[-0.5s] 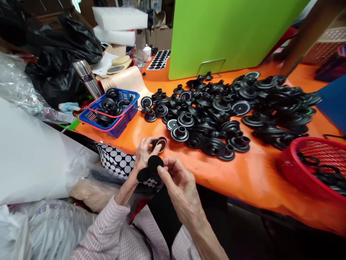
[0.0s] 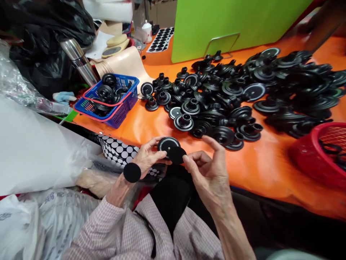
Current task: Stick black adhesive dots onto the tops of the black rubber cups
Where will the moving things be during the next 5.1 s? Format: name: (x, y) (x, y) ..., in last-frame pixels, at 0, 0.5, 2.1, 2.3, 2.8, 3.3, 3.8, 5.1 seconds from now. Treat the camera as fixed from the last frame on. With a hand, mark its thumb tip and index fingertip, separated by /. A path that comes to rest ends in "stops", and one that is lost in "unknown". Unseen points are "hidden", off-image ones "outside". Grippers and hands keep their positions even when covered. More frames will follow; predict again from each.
black rubber cup: (169, 147) (173, 152) (167, 153) (168, 149) (160, 136) hidden hidden hidden
black adhesive dot: (177, 155) (174, 154) (167, 154) (165, 148) (161, 137) hidden hidden hidden
black adhesive dot: (132, 172) (132, 177) (133, 181) (139, 179) (136, 162) (134, 148) (176, 157) (172, 144)
black rubber cup: (176, 113) (176, 113) (176, 113) (176, 113) (176, 113) (176, 113) (174, 112) (170, 144)
left hand: (170, 152)/(168, 139) (174, 160)/(173, 142) (169, 154)/(166, 146) (167, 153)/(166, 145) (162, 133)/(160, 127) unknown
right hand: (184, 155)/(191, 145) (185, 153)/(182, 157) (177, 154)/(177, 154) (160, 165)/(158, 149) (142, 168)/(141, 148) (139, 154)/(132, 155) (184, 158)/(182, 149) (183, 143)/(181, 146)

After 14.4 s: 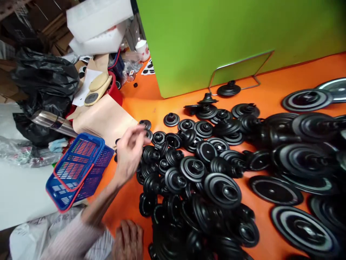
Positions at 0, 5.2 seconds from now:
left hand: (144, 133)/(145, 129) (24, 227)/(31, 226)
right hand: (116, 233)/(114, 228) (55, 210)/(57, 208)

